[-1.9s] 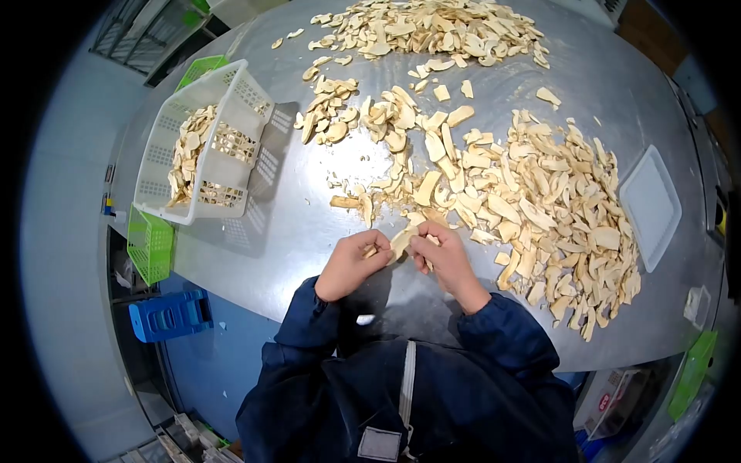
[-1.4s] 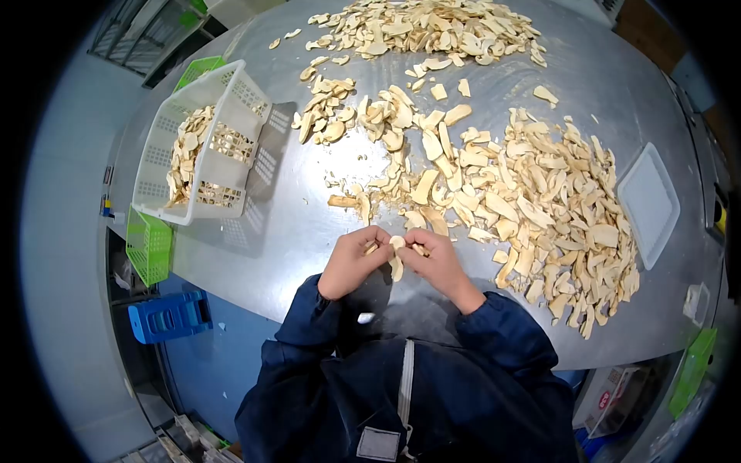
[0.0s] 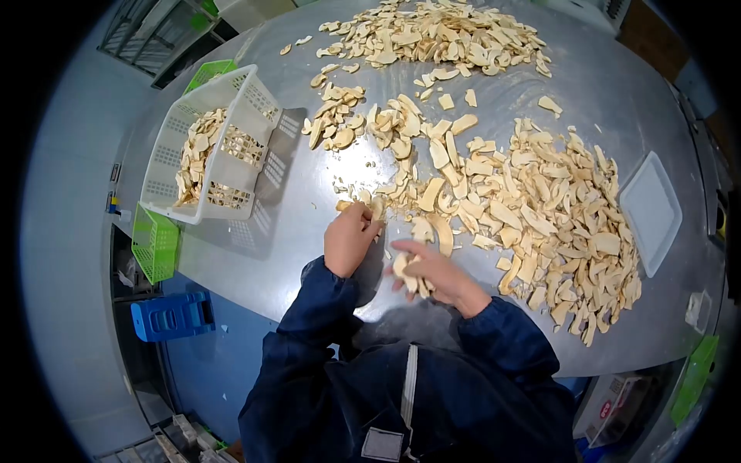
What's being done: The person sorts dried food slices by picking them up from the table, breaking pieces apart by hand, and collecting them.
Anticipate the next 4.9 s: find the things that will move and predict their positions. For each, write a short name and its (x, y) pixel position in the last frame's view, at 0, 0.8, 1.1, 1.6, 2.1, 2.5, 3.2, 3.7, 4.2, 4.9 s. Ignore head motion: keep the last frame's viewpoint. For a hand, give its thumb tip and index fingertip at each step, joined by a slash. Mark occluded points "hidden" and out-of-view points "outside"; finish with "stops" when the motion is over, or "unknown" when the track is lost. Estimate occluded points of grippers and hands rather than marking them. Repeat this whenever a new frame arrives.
bunch of dried slices: (411, 275) (409, 281) (407, 297) (420, 257) (415, 281) (415, 290) (444, 244) (446, 251) (426, 258) (407, 303)
brown-edged dried slice: (346, 206) (356, 210) (380, 231) (387, 232) hidden hidden hidden hidden hidden hidden
curved pale dried slice: hidden hidden hidden hidden hidden hidden (415, 225) (417, 242) (402, 247) hidden
left hand: (379, 221)/(368, 221) (349, 219)/(344, 211) (355, 232)/(351, 221) (379, 239)/(374, 241) (377, 226)/(371, 202) (411, 170)/(395, 169) (413, 223)/(409, 232) (410, 242)/(416, 241) (397, 240)/(402, 229) (395, 229)/(395, 216)
right hand: (408, 266)/(395, 244) (404, 278)/(385, 251) (404, 298)/(376, 278) (406, 255)/(398, 240) (399, 273)/(393, 272) (399, 288)/(387, 286) (434, 228)/(430, 220) (442, 225)/(438, 227) (418, 243)/(409, 233) (400, 305)/(378, 292)

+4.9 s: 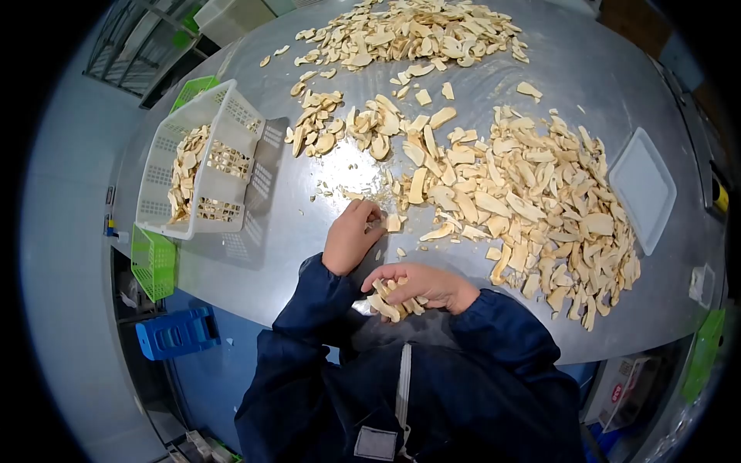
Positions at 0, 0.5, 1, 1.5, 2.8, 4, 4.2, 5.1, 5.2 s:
bunch of dried slices: (395, 300) (397, 293) (408, 258) (406, 282) (422, 242) (432, 234) (433, 234) (430, 250) (430, 250)
long narrow dried slice: hidden hidden hidden hidden (408, 162) (412, 230) (412, 230) (421, 237) (422, 238)
left hand: (380, 228)/(379, 215) (381, 228)/(379, 213) (357, 235)/(353, 224) (411, 165)/(415, 150) (394, 181)/(396, 184) (404, 245)/(408, 247) (406, 245)/(409, 245) (410, 249)/(416, 255) (410, 250)/(417, 254)
right hand: (387, 302)/(366, 291) (386, 290)/(368, 279) (407, 239)/(390, 228) (400, 275)/(376, 268) (427, 219)/(409, 209) (424, 220)/(425, 213) (426, 219)/(428, 213) (422, 223)/(420, 221) (426, 220)/(423, 221)

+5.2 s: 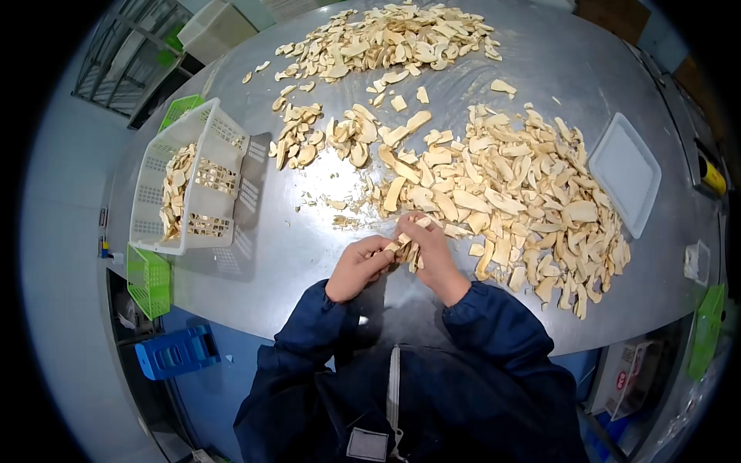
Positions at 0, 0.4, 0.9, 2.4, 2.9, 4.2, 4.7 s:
bunch of dried slices: (411, 250) (417, 243) (417, 241) (389, 242) (344, 224) hidden hidden
left hand: (391, 251)/(399, 255) (374, 181)/(379, 158) (378, 177)/(370, 169) (362, 209)/(375, 195) (262, 216)/(267, 192) (271, 211)/(291, 194) (272, 209)/(293, 195)
right hand: (405, 221)/(403, 222) (413, 216)/(410, 218) (412, 215)/(410, 217) (405, 216)/(384, 202) (346, 201)/(330, 202) (235, 141)/(248, 97) (386, 397)/(345, 353)

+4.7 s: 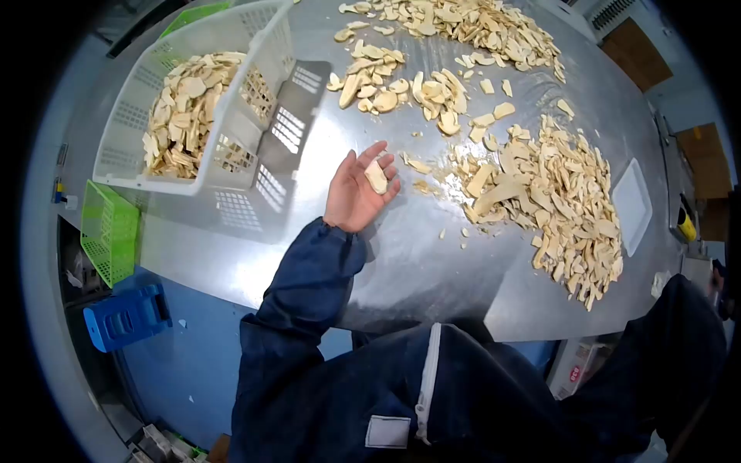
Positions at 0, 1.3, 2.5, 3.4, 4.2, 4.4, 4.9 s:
small handful of pale dried slices: (376, 177) (379, 181) (367, 176) (361, 176) (366, 174) (374, 168) (364, 177)
left hand: (349, 152)/(382, 143) (380, 159)/(396, 155) (352, 151)/(379, 139) (359, 154)/(364, 147) (375, 154)/(379, 144) (383, 162)/(384, 152) (360, 154)/(366, 148)
right hand: (589, 361)/(593, 328) (528, 197)/(532, 179) (445, 130)/(457, 127) (399, 153)/(404, 165) (405, 155)/(395, 152) (398, 169)/(400, 174) (425, 101)/(434, 96)

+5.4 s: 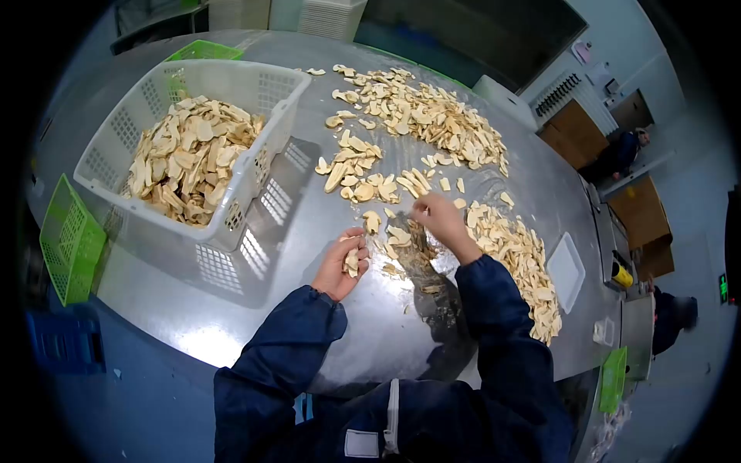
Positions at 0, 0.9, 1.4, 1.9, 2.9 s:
small handful of pale dried slices: (352, 262) (353, 260) (370, 292) (370, 306) (365, 249)
left hand: (357, 239)/(361, 230) (352, 235)/(366, 228) (391, 278)/(402, 286) (391, 300)/(402, 306) (380, 254)/(376, 249)
right hand: (413, 215)/(419, 211) (368, 251)/(366, 236) (392, 266)/(391, 268) (396, 271)/(399, 275) (389, 249)/(385, 249)

